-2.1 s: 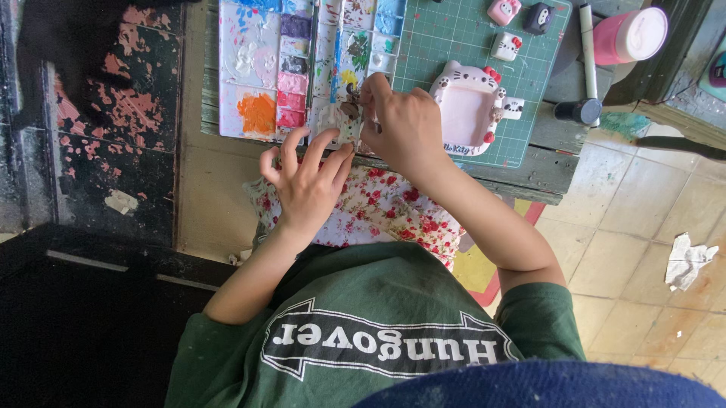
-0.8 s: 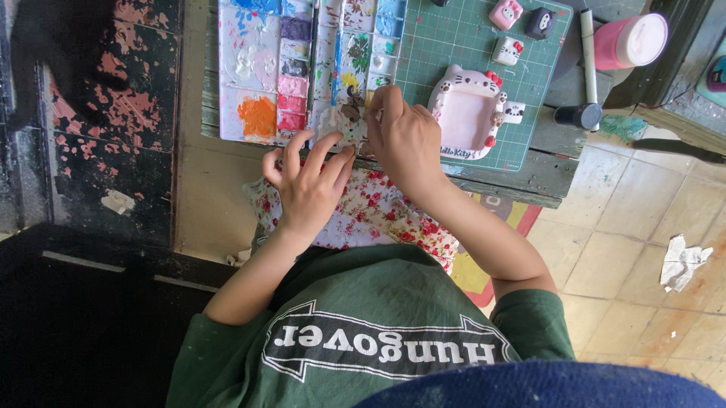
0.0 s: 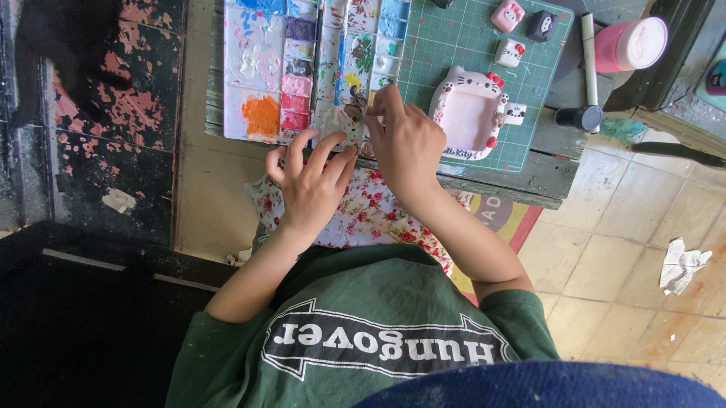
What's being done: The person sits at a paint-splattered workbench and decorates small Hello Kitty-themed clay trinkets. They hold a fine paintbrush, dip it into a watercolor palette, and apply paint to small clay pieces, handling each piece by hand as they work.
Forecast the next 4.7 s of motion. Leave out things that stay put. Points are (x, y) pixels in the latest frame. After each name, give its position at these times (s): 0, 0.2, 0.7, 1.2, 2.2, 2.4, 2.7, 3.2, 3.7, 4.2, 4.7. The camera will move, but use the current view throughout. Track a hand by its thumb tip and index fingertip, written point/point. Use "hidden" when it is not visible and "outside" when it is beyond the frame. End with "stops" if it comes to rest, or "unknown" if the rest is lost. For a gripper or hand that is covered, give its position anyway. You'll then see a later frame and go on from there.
left hand: (351, 157)/(349, 150) (350, 158)/(348, 151) (350, 158)/(348, 151) (350, 159)/(349, 153) (351, 158)/(348, 153) (353, 164)/(346, 152) (356, 142)/(359, 127) (354, 126)/(360, 119) (359, 123)/(362, 113) (351, 190)/(348, 186) (351, 193)/(354, 185)
right hand: (366, 114)/(380, 105) (365, 116)/(376, 109) (372, 119)/(374, 105) (377, 117)/(392, 97) (415, 114)/(434, 106) (395, 170)/(405, 157) (384, 204)/(382, 199) (394, 207)/(381, 201) (389, 179)/(392, 162) (381, 162)/(388, 149) (367, 147)/(367, 138)

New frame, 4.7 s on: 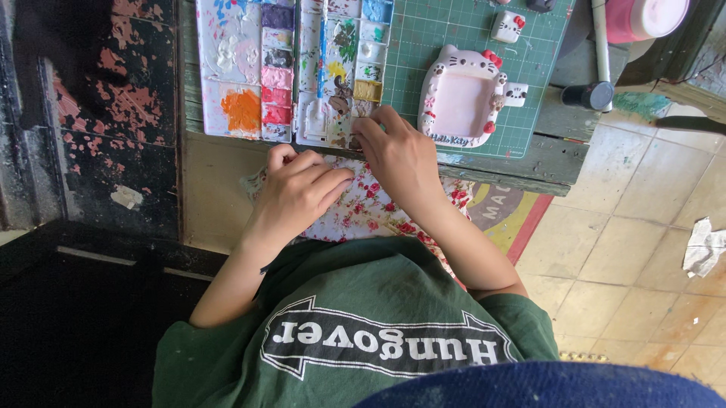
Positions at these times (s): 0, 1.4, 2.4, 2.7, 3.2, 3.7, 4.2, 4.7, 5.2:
left hand: (345, 185)/(348, 176) (343, 158)/(338, 148) (342, 145)/(334, 139) (347, 128)/(359, 123) (342, 122)/(339, 125) (352, 121)/(349, 123) (342, 123)/(339, 122) (344, 119)/(354, 119) (347, 124)/(338, 123)
right hand: (359, 136)/(359, 127) (362, 137)/(362, 129) (373, 145)/(375, 129) (373, 144)/(387, 121) (368, 146)/(387, 127) stops

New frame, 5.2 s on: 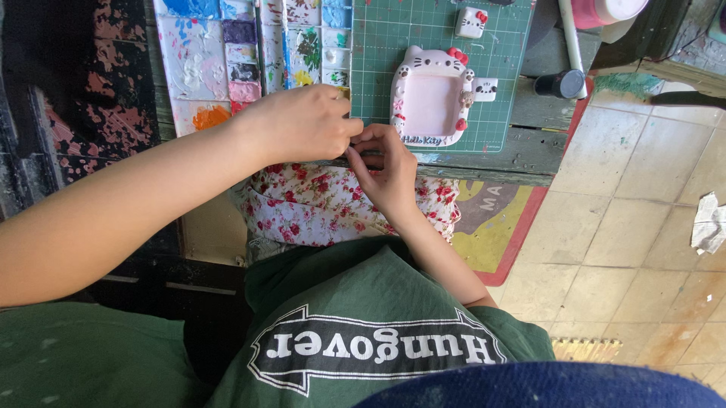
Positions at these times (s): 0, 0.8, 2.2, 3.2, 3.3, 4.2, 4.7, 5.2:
left hand: (325, 131)/(317, 130) (345, 130)/(346, 125) (345, 116)/(340, 109) (331, 176)/(331, 155) (335, 171)/(335, 148) (329, 168)/(331, 149) (329, 169)/(336, 155) (329, 147)/(328, 137)
right hand: (348, 147)/(363, 131) (345, 151)/(361, 135) (346, 150)/(360, 135) (351, 133)/(355, 126) (352, 128)/(358, 124) (349, 129)/(348, 132) (353, 123)/(356, 114) (375, 131)/(379, 128)

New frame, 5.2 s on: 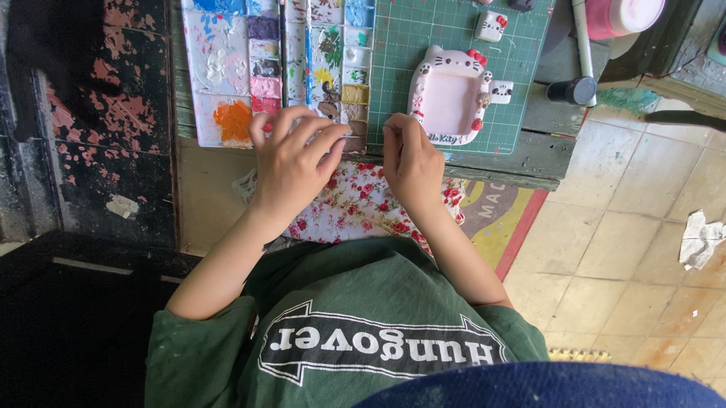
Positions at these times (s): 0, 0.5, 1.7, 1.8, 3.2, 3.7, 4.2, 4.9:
left hand: (342, 141)/(341, 131) (350, 128)/(350, 115) (336, 117)/(334, 98) (337, 120)/(334, 100) (341, 119)/(336, 100) (343, 119)/(338, 100) (342, 128)/(336, 105) (346, 150)/(344, 138)
right hand: (388, 128)/(392, 126) (392, 138)/(397, 134) (356, 120)/(344, 101) (356, 122)/(345, 103) unknown

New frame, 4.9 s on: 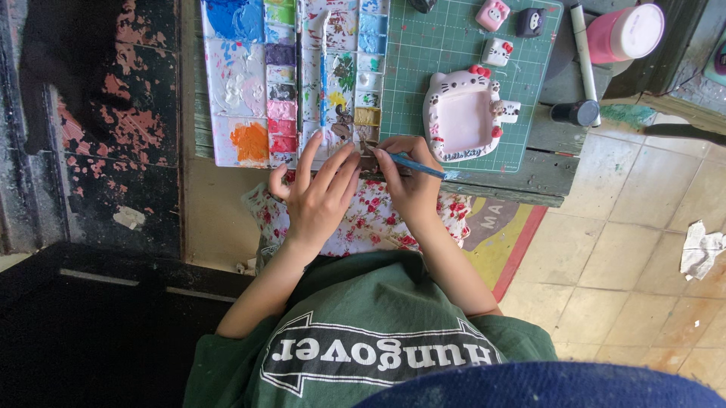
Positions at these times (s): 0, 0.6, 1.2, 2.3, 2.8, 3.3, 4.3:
blue-handled fine brush: (408, 163) (397, 168) (373, 185) (407, 174) (393, 174) (403, 173) (392, 177)
right hand: (379, 149)/(392, 151) (369, 148)/(383, 151) (353, 147)/(363, 157) (382, 142)/(391, 148) (364, 139)/(375, 148) (375, 142)/(384, 150) (370, 137)/(378, 150)

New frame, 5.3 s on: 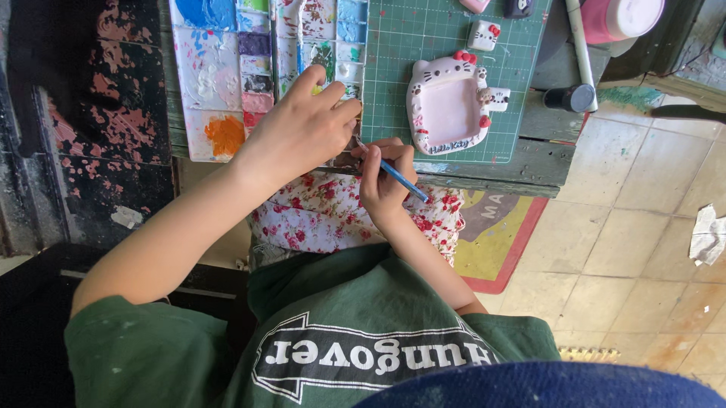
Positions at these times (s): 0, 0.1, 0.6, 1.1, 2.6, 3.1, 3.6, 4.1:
blue-handled fine brush: (394, 173) (393, 173) (391, 172) (394, 169) (365, 197) (345, 200) (371, 195) (385, 192)
left hand: (340, 121)/(329, 127) (336, 124)/(323, 132) (337, 119)/(337, 114) (334, 204)/(327, 199) (336, 167)/(329, 149) (331, 166)/(326, 150) (336, 147)/(334, 137) (338, 135)/(340, 135)
right hand: (374, 141)/(379, 152) (373, 141)/(377, 151) (370, 134)/(375, 145) (370, 140)/(378, 142) (338, 145)/(345, 150) (333, 141)/(336, 148) (346, 151)/(354, 153) (364, 157)/(370, 160)

